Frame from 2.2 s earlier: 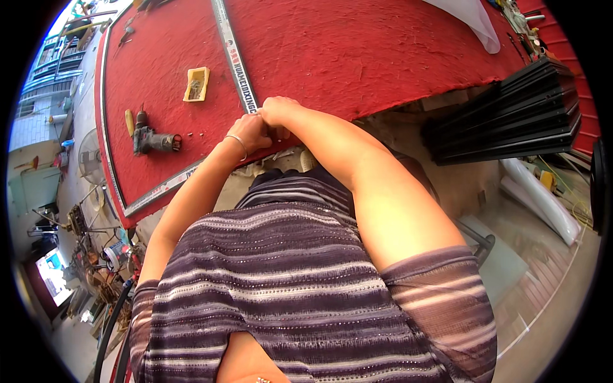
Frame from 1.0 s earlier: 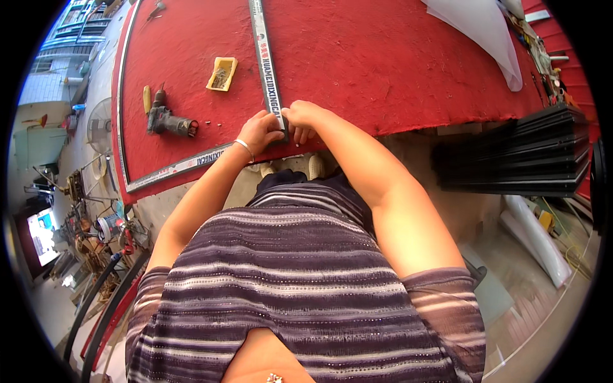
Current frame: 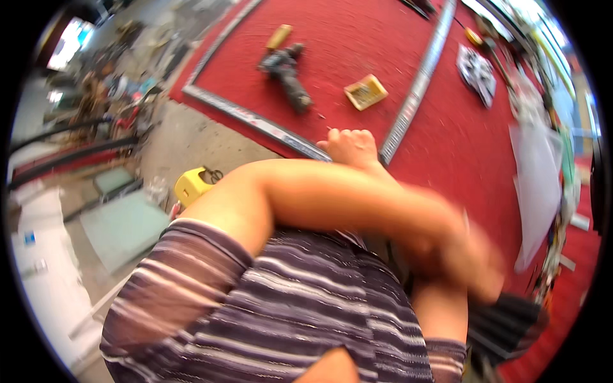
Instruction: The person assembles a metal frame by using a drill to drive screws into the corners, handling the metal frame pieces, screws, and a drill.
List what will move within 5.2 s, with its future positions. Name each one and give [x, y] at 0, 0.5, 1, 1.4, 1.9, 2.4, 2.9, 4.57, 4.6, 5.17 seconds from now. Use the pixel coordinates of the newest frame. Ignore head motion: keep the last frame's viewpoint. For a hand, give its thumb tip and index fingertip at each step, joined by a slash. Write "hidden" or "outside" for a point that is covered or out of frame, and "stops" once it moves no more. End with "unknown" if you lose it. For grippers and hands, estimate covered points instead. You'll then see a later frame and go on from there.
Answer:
rectangular metal frame with printed film: [273, 129] [247, 123] [238, 118] stops
left hand: [485, 229]/[488, 215] [255, 74]/[259, 72] [189, 100]/[185, 102] [189, 100]/[186, 102] [190, 99]/[188, 101] [190, 82]/[189, 85] [187, 100]/[184, 101] [183, 99]/[183, 97] stops
right hand: [321, 143]/[337, 143] [256, 133]/[256, 126] [249, 112]/[251, 112] [248, 114]/[250, 113] stops

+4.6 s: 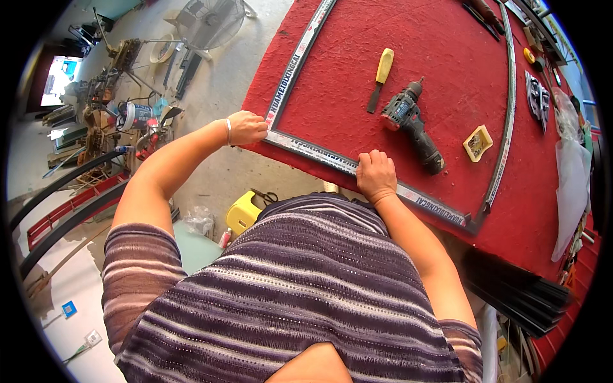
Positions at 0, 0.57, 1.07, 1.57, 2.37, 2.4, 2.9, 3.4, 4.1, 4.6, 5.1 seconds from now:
left hand: [258, 134]/[257, 131] [260, 135]/[261, 131] [259, 133]/[262, 131] [267, 126]/[254, 128] [292, 145]/[292, 142] [277, 134]/[279, 131] [257, 133]/[259, 131] [259, 133]/[260, 130] [263, 132]/[263, 129] [265, 90]/[260, 88] [266, 129]/[264, 124]

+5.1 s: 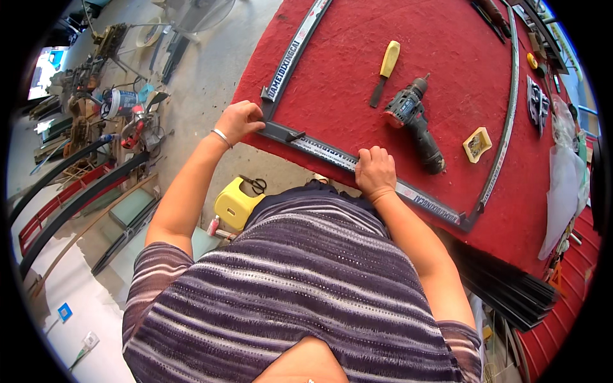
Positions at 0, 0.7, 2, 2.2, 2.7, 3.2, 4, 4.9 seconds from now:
rectangular metal frame with printed film: [349, 163] [347, 163] [359, 169] [365, 172] [372, 189] [381, 197] [389, 202] [381, 209]
yellow-handled chisel: [386, 72] [386, 72] [387, 67] [384, 71] [507, 235] [465, 266] [488, 241] [496, 237]
left hand: [260, 119]/[258, 114] [261, 122]/[257, 120] [315, 168]/[320, 159] [314, 167]/[321, 153] [305, 166]/[315, 148] [332, 173]/[352, 153] [403, 214]/[422, 201] [396, 225]/[415, 212]
right hand: [360, 160]/[363, 155] [360, 161]/[363, 156] [381, 79]/[377, 75] [383, 70]/[377, 64] [515, 236]/[515, 235] [460, 262]/[462, 264] [496, 235]/[491, 237] [490, 232]/[488, 231]

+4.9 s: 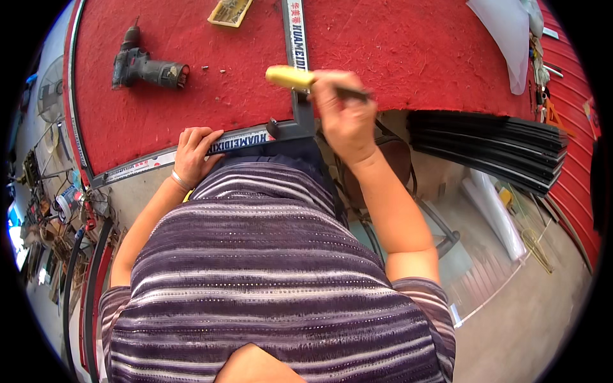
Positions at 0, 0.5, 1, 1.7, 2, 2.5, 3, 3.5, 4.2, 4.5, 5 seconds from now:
rectangular metal frame with printed film: [172, 156] [175, 166] [174, 165] [200, 154] [200, 154] [200, 154] [199, 153] [186, 157] [194, 122] stops
yellow-handled chisel: [311, 82] [361, 117] [311, 133] [339, 122] [353, 113] [324, 138] [354, 131] [332, 110] [316, 56] [315, 57] [326, 55]
left hand: [219, 153]/[221, 128] [220, 163]/[223, 141] [221, 160]/[224, 138] [203, 158]/[201, 136] [194, 159]/[197, 146] [194, 158]/[197, 145] [195, 156]/[197, 144] [184, 166]/[178, 146] [181, 134]/[179, 111] stops
right hand: [316, 81]/[316, 81] [365, 101]/[366, 108] [315, 132]/[316, 128] [331, 110]/[330, 113] [348, 108]/[353, 112] [345, 132]/[332, 129] [368, 128]/[359, 129] [331, 108]/[335, 109] [307, 70]/[325, 70] [310, 75]/[327, 80] [308, 71]/[325, 77]

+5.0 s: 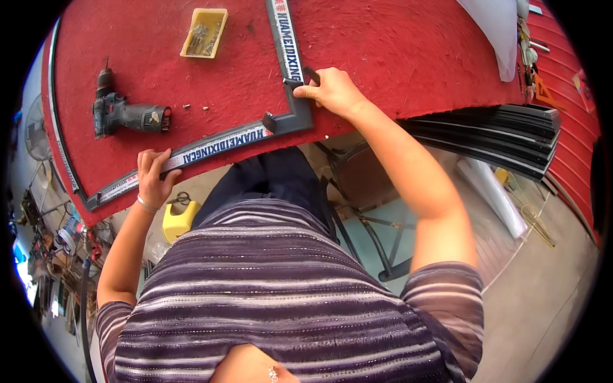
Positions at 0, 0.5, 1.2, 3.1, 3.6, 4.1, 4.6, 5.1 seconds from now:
rectangular metal frame with printed film: [182, 157] [179, 155] [181, 156] [174, 158] [170, 160] [170, 160] [170, 160] [285, 115]
cordless drill: [119, 113] [119, 113] [119, 113] [87, 116] [379, 187] [324, 212] [320, 217] [344, 209]
yellow-handled chisel: [312, 77] [350, 83] [300, 74] [350, 50] stops
small screw: hidden hidden hidden hidden hidden [264, 108] [267, 146] [305, 132]
left hand: [177, 170]/[168, 148] [173, 169]/[166, 148] [175, 170]/[167, 148] [159, 153]/[153, 140] [216, 22]/[222, 18] [255, 103]/[262, 106] [265, 139]/[273, 145] [280, 130]/[288, 87]
right hand: [294, 92]/[312, 94] [399, 58]/[383, 71] [291, 93]/[307, 83] [138, 125]/[128, 86] [351, 192]/[361, 183] [306, 223]/[312, 209] [299, 230]/[307, 212] [318, 221]/[327, 208]

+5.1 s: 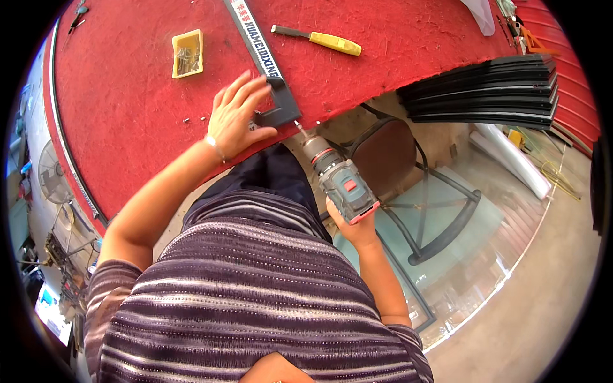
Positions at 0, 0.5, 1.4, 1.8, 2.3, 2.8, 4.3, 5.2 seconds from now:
rectangular metal frame with printed film: [280, 115] [211, 160] [223, 154] [223, 155] [239, 153] [244, 152] [150, 196] [199, 161]
cordless drill: [343, 184] [336, 150] [329, 136] [327, 126] [323, 118] [328, 121] [324, 131] [345, 185]
small screw: [297, 124] [300, 111] [293, 108] [292, 106] stops
left hand: [272, 126]/[269, 85] [275, 125]/[289, 73] [275, 124]/[290, 76] [276, 123]/[289, 75] [279, 128]/[292, 80] [280, 131]/[292, 83] [274, 131]/[278, 74] [230, 84]/[236, 81]
right hand: [324, 204]/[331, 190] [335, 175]/[344, 166] [330, 162]/[342, 154] [333, 154]/[345, 146] [345, 134]/[354, 118] [353, 144]/[359, 120] [352, 144]/[351, 125] [333, 206]/[340, 196]

